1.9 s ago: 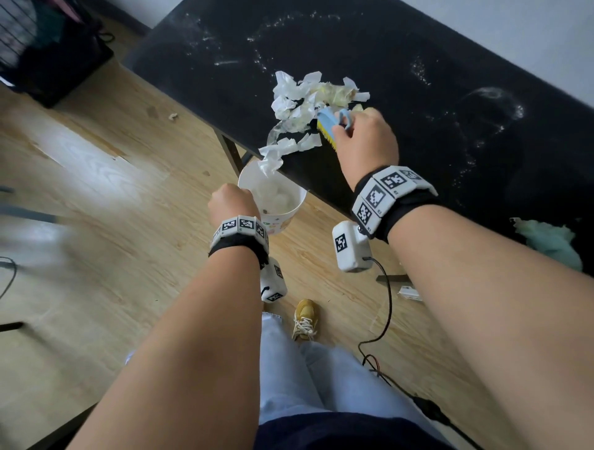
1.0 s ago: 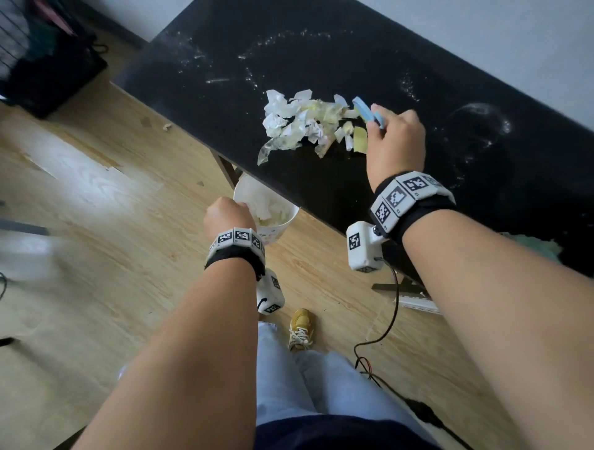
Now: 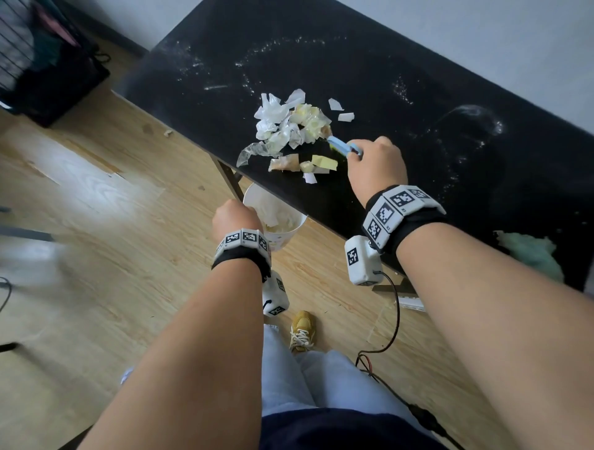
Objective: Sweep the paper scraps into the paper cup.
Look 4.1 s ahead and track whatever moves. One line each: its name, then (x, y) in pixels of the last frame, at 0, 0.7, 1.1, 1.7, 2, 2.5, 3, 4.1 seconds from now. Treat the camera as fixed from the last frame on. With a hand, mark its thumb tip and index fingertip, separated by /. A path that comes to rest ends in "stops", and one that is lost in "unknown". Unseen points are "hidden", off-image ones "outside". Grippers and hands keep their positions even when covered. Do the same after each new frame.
white paper cup: (276, 215) (270, 215) (259, 210) (246, 203) (241, 198) (244, 202) (245, 199) (271, 214)
blue hand brush with yellow bristles: (341, 147) (303, 187) (293, 174) (279, 119) (270, 145) (268, 133) (262, 127) (300, 162)
pile of white and yellow paper scraps: (291, 130) (285, 129) (281, 126) (266, 122) (271, 120) (271, 110) (267, 118) (289, 118)
left hand: (242, 212)/(242, 224) (236, 209)/(240, 223) (224, 206)/(226, 218) (211, 204)/(213, 215) (207, 198)/(208, 209) (208, 201)/(210, 214) (212, 196)/(217, 209) (237, 210)/(239, 221)
right hand: (356, 148)/(348, 141) (310, 158)/(319, 176) (296, 152)/(304, 166) (291, 107)/(298, 116) (275, 135)/(287, 136) (278, 120)/(287, 131) (269, 119)/(277, 118) (308, 149)/(317, 161)

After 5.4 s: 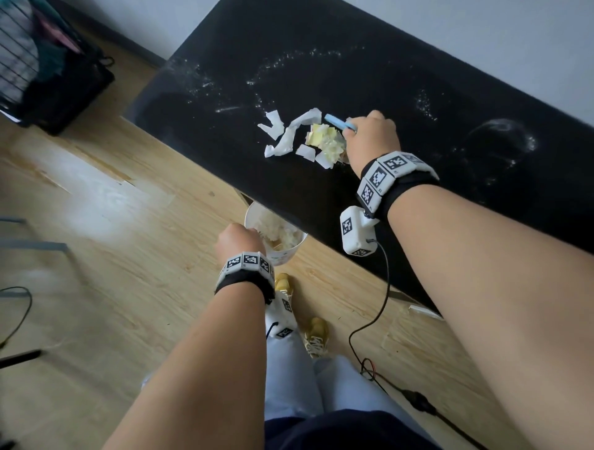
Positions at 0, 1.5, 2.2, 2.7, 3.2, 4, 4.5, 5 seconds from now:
white paper cup: (277, 233) (275, 238) (257, 222) (256, 218) (270, 230) (276, 234) (282, 241) (276, 243)
blue hand brush with yellow bristles: (338, 123) (292, 214) (302, 91) (266, 125) (277, 160) (286, 195) (317, 168) (305, 186)
pile of white and yellow paper scraps: (306, 136) (292, 151) (286, 148) (278, 157) (285, 187) (280, 209) (292, 207) (281, 210)
left hand: (244, 233)/(248, 246) (244, 235)/(244, 248) (225, 220)/(227, 232) (225, 216)/(227, 228) (238, 227)/(240, 239) (242, 234)/(243, 244) (247, 239)/(249, 251) (240, 242)/(242, 254)
right hand: (355, 121)/(354, 121) (300, 191)/(310, 208) (317, 89)/(316, 82) (294, 115)/(278, 122) (312, 150)/(284, 149) (317, 183)/(285, 184) (331, 169)/(332, 168) (316, 164)/(320, 181)

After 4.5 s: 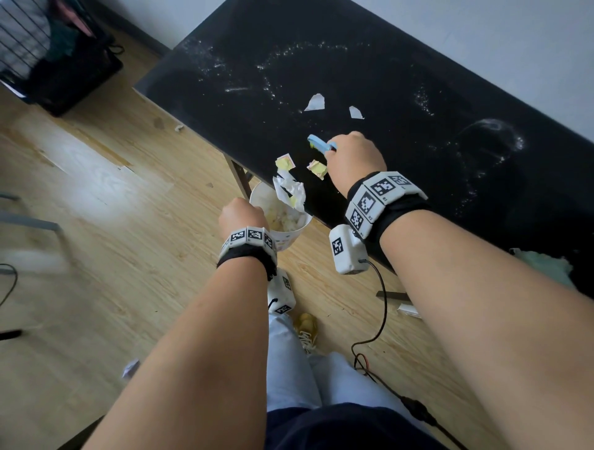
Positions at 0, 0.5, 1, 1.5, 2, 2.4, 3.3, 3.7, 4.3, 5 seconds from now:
white paper cup: (281, 215) (275, 216) (275, 213) (274, 210) (267, 203) (261, 195) (251, 192) stops
blue hand brush with yellow bristles: (320, 145) (309, 157) (285, 178) (357, 117) (375, 115) (343, 93) (301, 102) (294, 77) (299, 120) (297, 123)
pile of white and yellow paper scraps: (294, 181) (284, 180) (278, 195) (278, 216) (270, 207) (265, 198) (255, 197) stops
left hand: (248, 212)/(249, 221) (241, 214)/(242, 223) (241, 213)/(242, 224) (241, 209)/(243, 221) (235, 199)/(238, 210) (230, 192)/(234, 201) (220, 192)/(222, 201) (220, 191)/(223, 198) stops
right hand: (334, 146)/(334, 147) (320, 137)/(323, 153) (291, 157)/(296, 168) (372, 100)/(369, 109) (406, 94)/(399, 100) (363, 66)/(358, 78) (308, 79)/(312, 86) (308, 76)/(306, 86) (303, 93)/(306, 97) (296, 101)/(299, 100)

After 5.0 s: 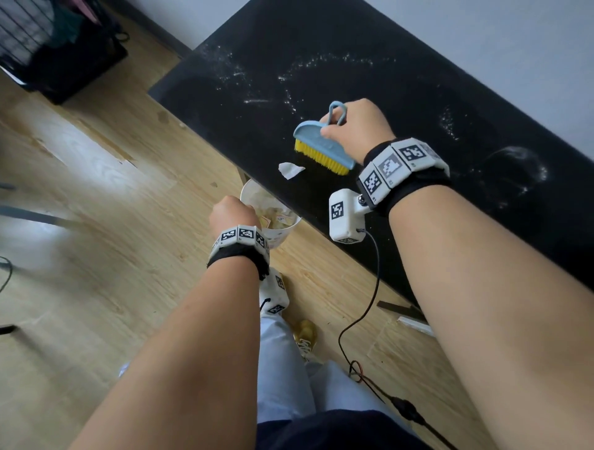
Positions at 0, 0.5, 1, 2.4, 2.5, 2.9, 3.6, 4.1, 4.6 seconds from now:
white paper cup: (271, 213) (268, 212) (266, 210) (271, 233) (269, 237) (259, 243) (425, 169) outside outside
blue hand brush with yellow bristles: (322, 147) (343, 135) (321, 131) (289, 195) (289, 196) (315, 186) (523, 185) outside outside
pile of white and yellow paper scraps: (276, 218) (272, 217) (270, 213) (274, 241) (272, 245) (260, 257) (449, 179) outside outside
left hand: (240, 208)/(242, 220) (235, 207)/(237, 218) (233, 205)/(236, 215) (233, 236)/(234, 251) (231, 241)/(232, 255) (211, 237)/(208, 253) (392, 140)/(384, 154) outside outside
right hand: (324, 125)/(325, 123) (368, 108)/(374, 105) (340, 100)/(345, 104) (285, 178)/(287, 172) (286, 177)/(289, 172) (326, 156)/(337, 167) outside outside outside

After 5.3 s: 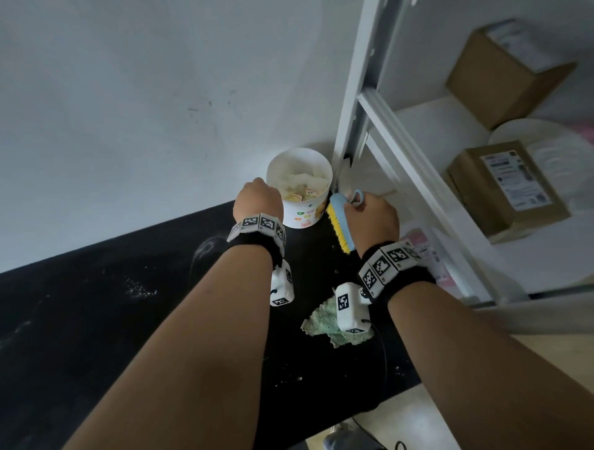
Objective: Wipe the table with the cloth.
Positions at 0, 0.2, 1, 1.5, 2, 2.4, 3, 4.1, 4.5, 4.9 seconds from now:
blue hand brush with yellow bristles: (341, 222) (334, 235) (319, 256) stops
pale green cloth: (331, 323) (331, 323) (331, 323) (331, 323) (324, 327) (351, 317) (334, 379) (352, 373) (247, 372) (237, 357)
left hand: (264, 188)/(262, 193) (267, 213)/(258, 206) (260, 254)/(237, 232) (268, 261)/(243, 239) (273, 308)/(247, 285) (284, 336)/(263, 306) (285, 365)/(271, 331) (233, 396)/(217, 367) (167, 392)/(162, 363) (127, 370)/(125, 341)
right hand: (351, 201)/(351, 212) (348, 212)/(347, 222) (345, 244)/(358, 237) (349, 259)/(348, 238) (332, 328)/(327, 306) (363, 325)/(359, 303) (351, 385)/(340, 360) (360, 397)/(363, 379) (252, 389)/(263, 373) (248, 370)/(258, 346)

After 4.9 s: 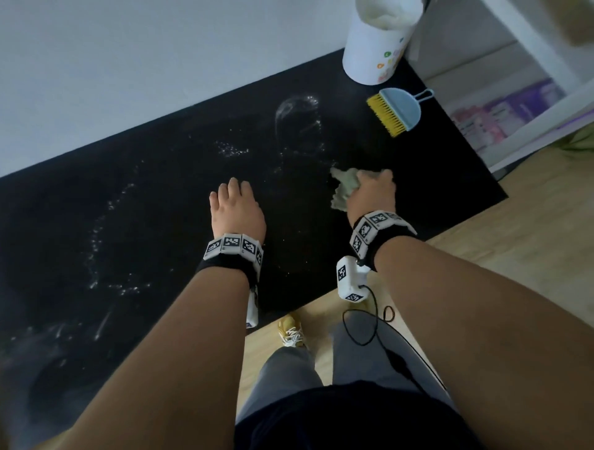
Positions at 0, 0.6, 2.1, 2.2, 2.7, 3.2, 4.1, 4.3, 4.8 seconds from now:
pale green cloth: (346, 186) (293, 170) (277, 105) (263, 122) (314, 113) (274, 159) (265, 87) (246, 91) (230, 160)
left hand: (253, 200)/(242, 179) (242, 175)/(232, 159) (223, 147)/(212, 133) (221, 150)/(209, 136) (222, 158)/(213, 143) (225, 156)/(215, 138) (197, 151)/(183, 135) (185, 156)/(169, 142) (182, 171)/(167, 155)
right hand: (359, 194)/(362, 178) (303, 176)/(302, 171) (289, 114)/(279, 103) (277, 133)/(262, 123) (325, 111)/(323, 104) (286, 163)/(280, 155) (278, 91)/(281, 79) (250, 101)/(253, 91) (230, 159)/(236, 154)

